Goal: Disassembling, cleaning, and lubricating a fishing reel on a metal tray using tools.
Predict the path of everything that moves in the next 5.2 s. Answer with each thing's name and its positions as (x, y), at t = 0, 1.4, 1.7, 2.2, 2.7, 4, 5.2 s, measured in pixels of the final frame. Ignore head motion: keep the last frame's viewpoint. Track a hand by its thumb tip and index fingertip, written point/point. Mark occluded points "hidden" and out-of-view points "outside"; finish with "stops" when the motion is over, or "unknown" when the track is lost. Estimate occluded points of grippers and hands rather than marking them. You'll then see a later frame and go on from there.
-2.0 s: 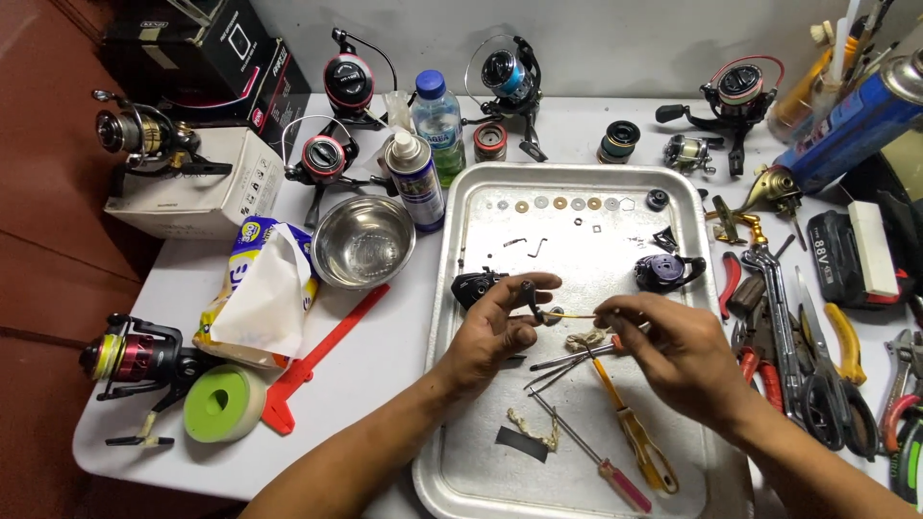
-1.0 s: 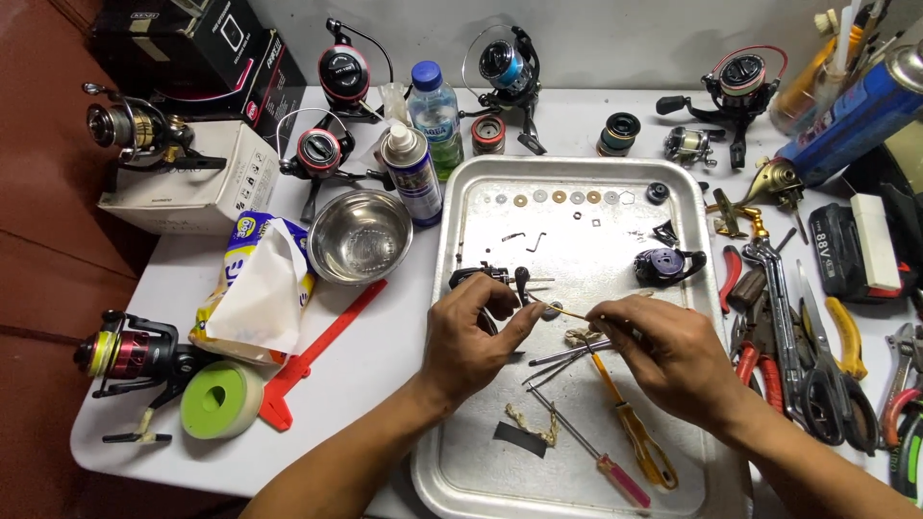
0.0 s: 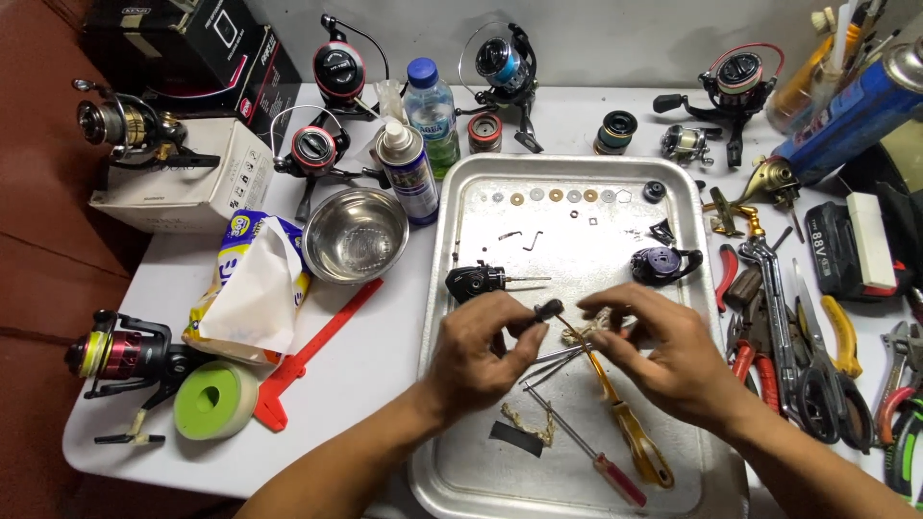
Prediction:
gold bail wire with black bail arm: (580, 334) (564, 334) (560, 339) (567, 330) (577, 344) (586, 327) (587, 322)
left hand: (539, 330)/(537, 333) (512, 324)/(493, 343) (514, 322)/(496, 342) (520, 323)/(499, 344) (521, 315)/(517, 325) (554, 349)/(543, 356) (554, 346)/(547, 343)
right hand: (592, 338)/(580, 309) (579, 364)/(576, 341) (573, 377)/(565, 355) (602, 344)/(588, 344) (614, 379)/(583, 326) (598, 328)/(581, 342) (600, 315)/(580, 336)

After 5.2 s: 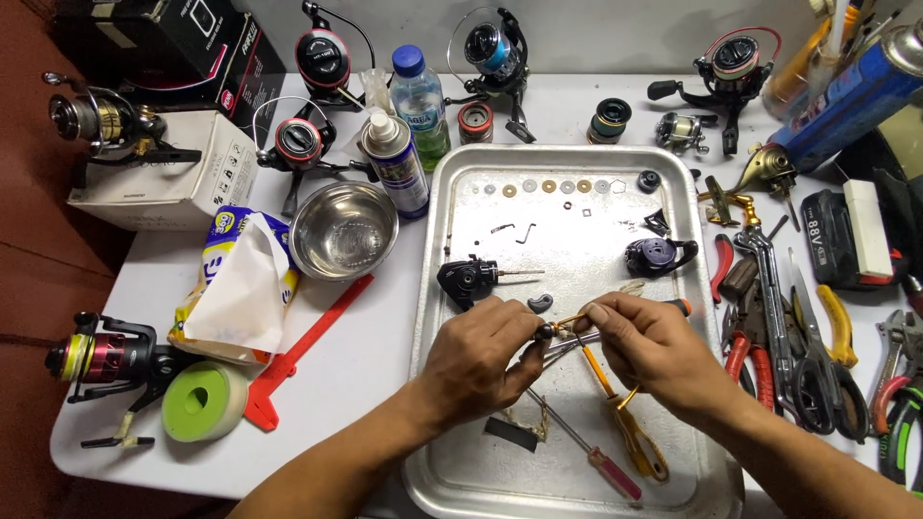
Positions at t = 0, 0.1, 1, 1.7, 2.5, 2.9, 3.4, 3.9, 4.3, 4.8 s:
left hand: (546, 342)/(539, 339) (548, 342)/(538, 346) (548, 343)/(543, 342) (540, 339)/(538, 333) (543, 338)/(540, 333) (558, 345)/(566, 356) (540, 330)/(535, 328) (544, 345)/(532, 350) (561, 354)/(567, 380) (565, 363)/(539, 380)
right hand: (593, 310)/(573, 331) (591, 318)/(574, 333) (594, 321)/(575, 333) (593, 321)/(581, 340) (588, 317)/(573, 341) (610, 331)/(598, 315) (588, 314)/(578, 343) (581, 323)/(565, 337) (608, 338)/(603, 318) (611, 322)/(603, 302)

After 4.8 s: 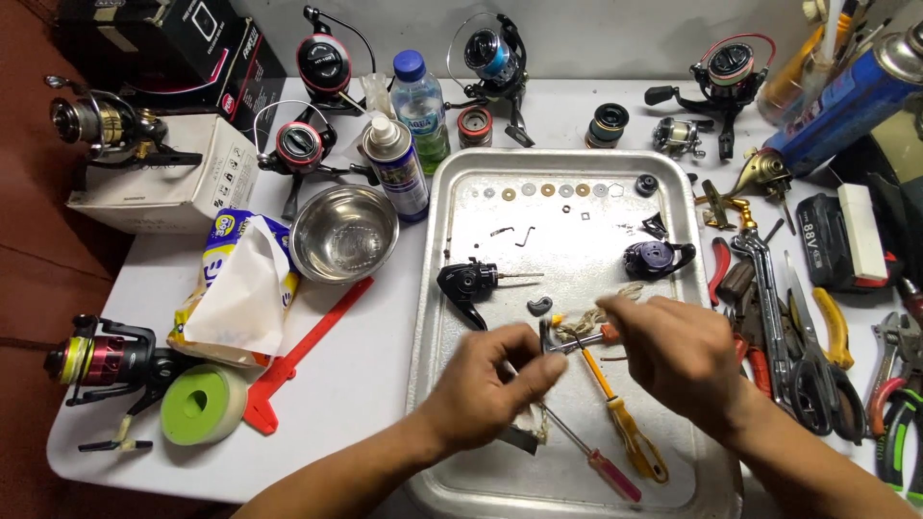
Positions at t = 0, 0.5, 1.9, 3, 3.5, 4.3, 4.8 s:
gold bail wire with black bail arm: (580, 330) (578, 312) (583, 318) (573, 327) (577, 315) (570, 322) (570, 333)
left hand: (564, 365)/(539, 382) (558, 352)/(542, 334) (565, 361)/(566, 356) (539, 326)/(539, 318) (557, 348)/(550, 359) (552, 346)/(538, 350) (528, 326)/(508, 338)
right hand: (609, 324)/(602, 304) (601, 323)/(590, 304) (598, 326)/(583, 319) (587, 324)/(565, 345) (593, 323)/(580, 327) (585, 321)/(563, 337) (627, 332)/(549, 319)

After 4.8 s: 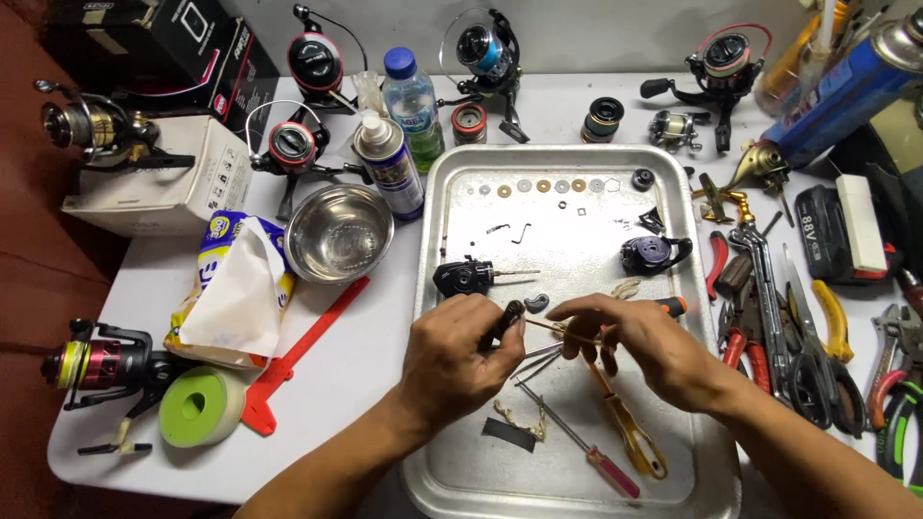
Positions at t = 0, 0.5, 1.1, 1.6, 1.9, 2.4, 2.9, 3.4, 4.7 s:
gold bail wire with black bail arm: (565, 332) (557, 341) (559, 341) (552, 363) (554, 344) (574, 357) (571, 358) (567, 352) (562, 356)
left hand: (523, 325)/(504, 337) (516, 311)/(508, 336) (509, 313)/(496, 340) (513, 318)/(503, 340) (507, 302)/(499, 337) (504, 307)/(509, 353) (514, 309)/(506, 350) (510, 306)/(510, 346) (509, 313)/(498, 343)
right hand: (622, 330)/(546, 317) (596, 287)/(571, 335) (608, 304)/(585, 338) (563, 392)/(576, 387) (600, 303)/(586, 350) (615, 301)/(608, 357) (610, 312)/(610, 368) (608, 293)/(605, 360) (606, 323)/(598, 361)

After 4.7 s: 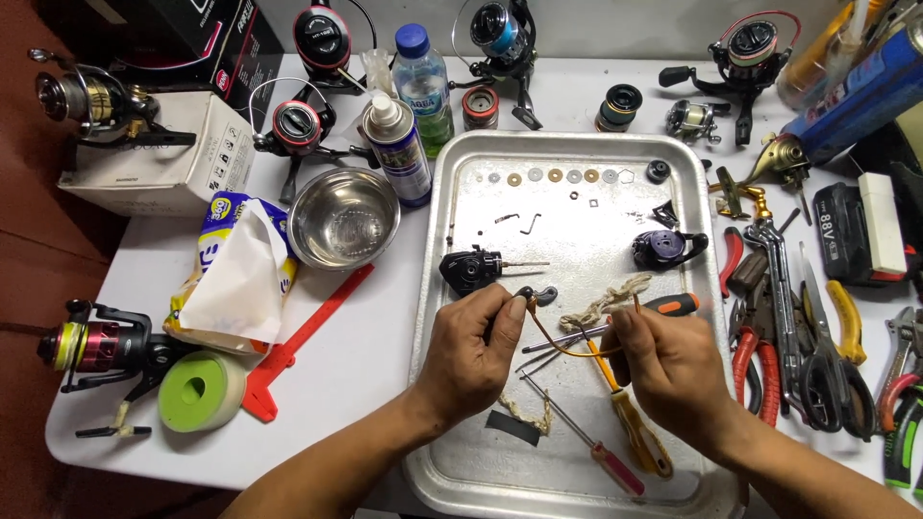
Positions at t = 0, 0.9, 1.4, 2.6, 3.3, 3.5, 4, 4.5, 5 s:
gold bail wire with black bail arm: (574, 353) (596, 363) (590, 367) (620, 362) (613, 380) (604, 380) (562, 342) (553, 352) (560, 344)
left hand: (521, 308)/(509, 338) (534, 309)/(538, 353) (538, 318)/(536, 354) (557, 327)/(534, 378) (570, 341)/(541, 387) (562, 330)/(562, 384) (516, 286)/(517, 311) (515, 298)/(499, 319) (509, 300)/(498, 328)
right hand: (621, 320)/(609, 359) (640, 292)/(634, 368) (636, 307)/(628, 372) (666, 275)/(646, 366) (664, 308)/(625, 386) (643, 318)/(618, 389) (593, 323)/(593, 364) (563, 376)/(586, 377) (568, 370)/(595, 381)

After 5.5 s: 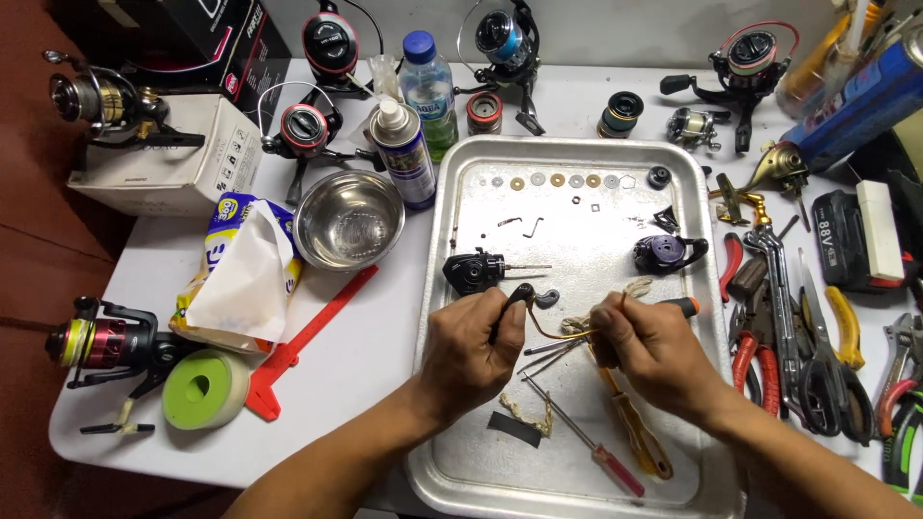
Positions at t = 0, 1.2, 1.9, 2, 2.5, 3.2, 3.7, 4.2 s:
gold bail wire with black bail arm: (561, 337) (577, 324) (562, 354) (561, 339) (565, 337) (569, 341) (569, 345) (559, 349)
left hand: (521, 303)/(508, 336) (547, 348)/(523, 355) (532, 323)/(503, 347) (539, 329)/(505, 352) (534, 325)/(504, 348) (535, 322)/(510, 345) (532, 327)/(509, 344) (519, 307)/(502, 332)
right hand: (602, 309)/(600, 351) (595, 305)/(601, 339) (562, 372)/(597, 373) (580, 347)/(599, 362) (593, 335)/(612, 361) (593, 338)/(610, 358) (591, 336)/(615, 359) (598, 337)/(624, 366)

